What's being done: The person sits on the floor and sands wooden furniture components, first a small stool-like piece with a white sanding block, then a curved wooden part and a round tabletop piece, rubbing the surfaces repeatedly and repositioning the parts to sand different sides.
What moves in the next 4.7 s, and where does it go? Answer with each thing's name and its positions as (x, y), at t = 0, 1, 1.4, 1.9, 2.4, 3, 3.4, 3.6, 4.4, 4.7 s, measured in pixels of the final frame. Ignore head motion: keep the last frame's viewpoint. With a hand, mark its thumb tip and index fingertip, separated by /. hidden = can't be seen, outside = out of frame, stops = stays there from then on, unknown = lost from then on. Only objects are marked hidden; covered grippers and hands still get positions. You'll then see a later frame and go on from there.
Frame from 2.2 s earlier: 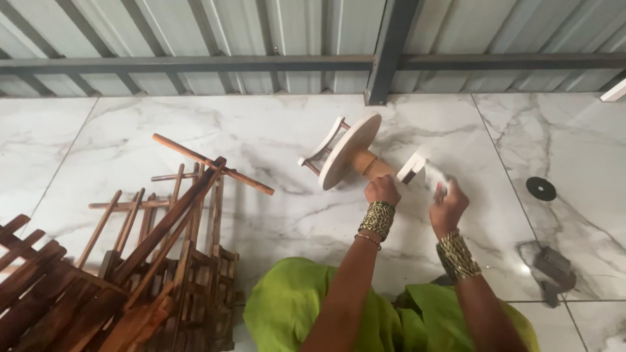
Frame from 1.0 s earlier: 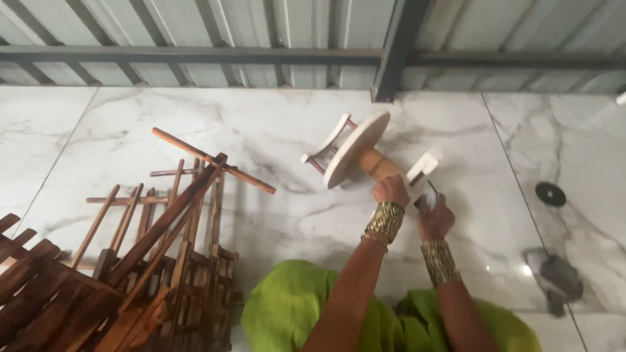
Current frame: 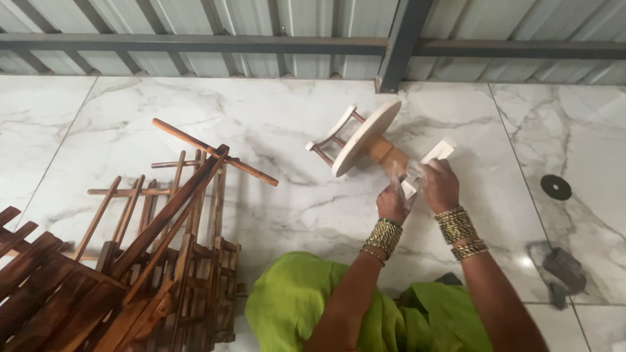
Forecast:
miniature wooden pedestal chair: (379, 150) (377, 149) (377, 149) (381, 159) (370, 145) (366, 144) (362, 141) (361, 141) (351, 138) (354, 140)
folded white sandpaper: (416, 171) (404, 188) (435, 155) (414, 170) (398, 142) (392, 153) (378, 149) (372, 154) (363, 148) (372, 144)
left hand: (415, 194)/(393, 163) (399, 187)/(395, 170) (389, 182)/(383, 167) (405, 173)/(405, 163) (390, 155)/(388, 147) (381, 157)/(381, 148) (379, 157)/(375, 149) (376, 154)/(373, 146) (365, 151)/(354, 137) (368, 154)/(358, 140)
right hand: (423, 174)/(416, 164) (407, 189)/(404, 179) (432, 159)/(430, 146) (419, 176)/(416, 163) (402, 149)/(397, 137) (392, 155)/(389, 148) (381, 152)/(378, 146) (376, 156)/(373, 150) (363, 151)/(363, 147) (372, 147)/(373, 145)

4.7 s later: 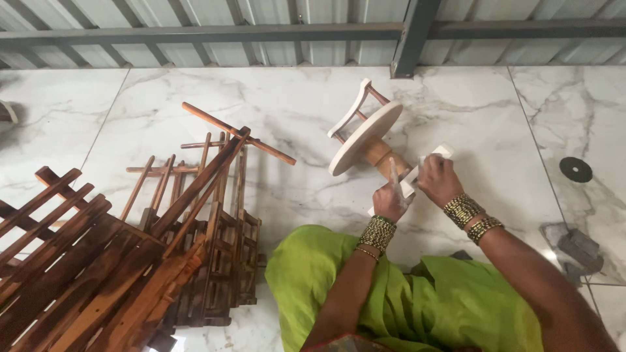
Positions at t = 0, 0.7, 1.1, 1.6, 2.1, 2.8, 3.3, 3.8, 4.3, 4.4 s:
miniature wooden pedestal chair: (378, 152) (379, 191) (382, 230) (384, 270) (396, 279) (373, 220) (378, 216) (380, 220) (386, 220) (385, 219)
folded white sandpaper: (426, 162) (431, 249) (581, 246) outside outside (556, 271) (586, 261) (556, 235) (551, 233) (546, 219)
left hand: (416, 194)/(389, 152) (438, 260)/(397, 199) (478, 341)/(426, 255) outside/(437, 296) outside/(518, 308) (451, 299)/(450, 260) (453, 299)/(455, 263) (455, 318)/(460, 285) (464, 319)/(465, 291) (468, 315)/(469, 286)
right hand: (426, 173)/(430, 166) (449, 264)/(439, 244) (570, 266)/(562, 250) outside outside (583, 294)/(578, 234) (618, 267)/(553, 221) (531, 228)/(522, 204) (537, 210)/(508, 217) (543, 197)/(512, 207)

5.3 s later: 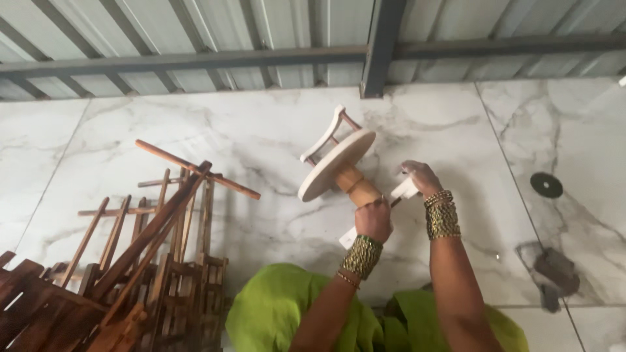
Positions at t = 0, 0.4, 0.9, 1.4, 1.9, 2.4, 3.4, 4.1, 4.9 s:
miniature wooden pedestal chair: (348, 178) (352, 171) (379, 161) (378, 159) (373, 164) stops
folded white sandpaper: (404, 170) (412, 166) (403, 184) (412, 177) (388, 206) (403, 190) (419, 176) (422, 168) (409, 189)
left hand: (384, 215)/(384, 204) (384, 205)/(385, 194) (405, 214)/(399, 193) (411, 205)/(403, 195) (395, 216)/(386, 198) (393, 226)/(383, 201) (394, 221)/(384, 201) stops
right hand: (398, 159)/(392, 168) (403, 155)/(401, 162) (389, 190)/(394, 184) (391, 193)/(389, 184) (383, 216)/(395, 183) (399, 191)/(400, 176) (415, 183)/(415, 176) (416, 180)/(415, 171) (406, 188)/(406, 181)

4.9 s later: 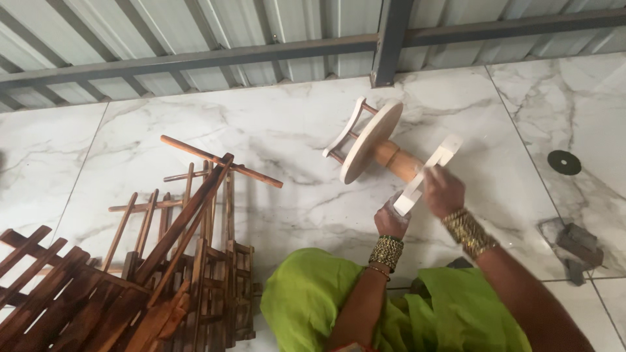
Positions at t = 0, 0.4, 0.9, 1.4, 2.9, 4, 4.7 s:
miniature wooden pedestal chair: (385, 153) (384, 153) (379, 158) (378, 158) (380, 157) (372, 157) (375, 154)
folded white sandpaper: (427, 174) (417, 181) (400, 202) (435, 161) (432, 184) (427, 161) (426, 166)
left hand: (409, 207)/(400, 189) (409, 209)/(400, 190) (409, 203)/(397, 186) (409, 207)/(398, 190) (418, 171)/(419, 157) (393, 181)/(379, 141) (400, 181)/(383, 138)
right hand: (425, 173)/(424, 166) (423, 183)/(418, 173) (408, 204)/(403, 197) (439, 169)/(438, 159) (427, 181)/(424, 173) (424, 159)/(427, 159) (421, 165)/(422, 154)

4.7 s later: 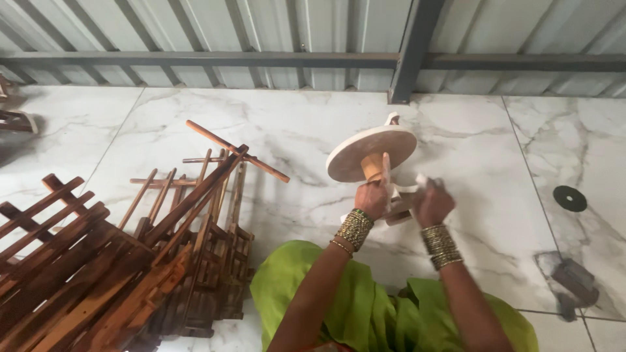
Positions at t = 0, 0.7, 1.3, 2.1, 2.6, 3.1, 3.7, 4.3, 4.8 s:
miniature wooden pedestal chair: (374, 165) (373, 167) (373, 167) (374, 168) (376, 166) (375, 167) (383, 166) (396, 155) (394, 163)
folded white sandpaper: (423, 184) (405, 188) (419, 185) (399, 185) (422, 180) (429, 180) (452, 176) (437, 167) (439, 179)
left hand: (396, 195)/(383, 150) (391, 193)/(383, 153) (393, 197)/(385, 156) (395, 201)/(380, 162) (401, 205)/(379, 160) (401, 210)/(377, 167) (410, 200)/(409, 188) (417, 193)/(412, 175) (407, 208)/(417, 181)
right hand: (418, 182)/(421, 172) (402, 182)/(407, 185) (421, 191)/(426, 178) (393, 179)/(396, 180) (423, 180)/(425, 173) (432, 174)/(437, 181) (448, 167)/(456, 170) (443, 155)/(448, 161) (435, 180)/(443, 176)

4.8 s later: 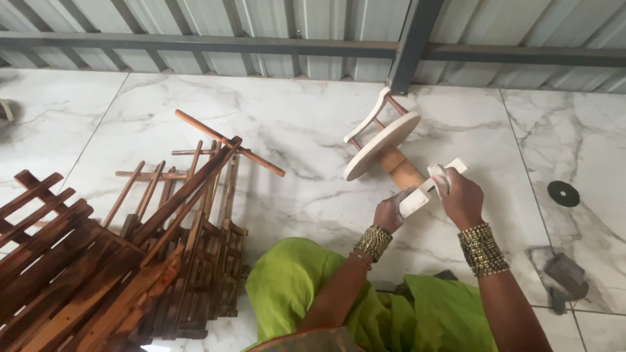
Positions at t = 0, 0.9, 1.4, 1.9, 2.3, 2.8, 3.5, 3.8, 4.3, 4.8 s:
folded white sandpaper: (438, 177) (463, 221) (475, 218) (475, 218) (472, 210) (426, 184) (431, 179) (460, 163) (423, 187) (457, 157)
left hand: (404, 206)/(416, 178) (448, 180)/(438, 154) (465, 135)/(438, 100) (437, 184)/(436, 151) (425, 203)/(401, 174) (417, 206)/(410, 183) (416, 202)/(413, 181) stops
right hand: (434, 177)/(442, 174) (460, 212)/(465, 213) (474, 203)/(476, 213) (473, 206)/(474, 213) (461, 203)/(476, 200) (422, 184)/(429, 176) (430, 176)/(440, 171) (463, 161)/(469, 150) (421, 185)/(423, 180) (462, 155)/(462, 150)

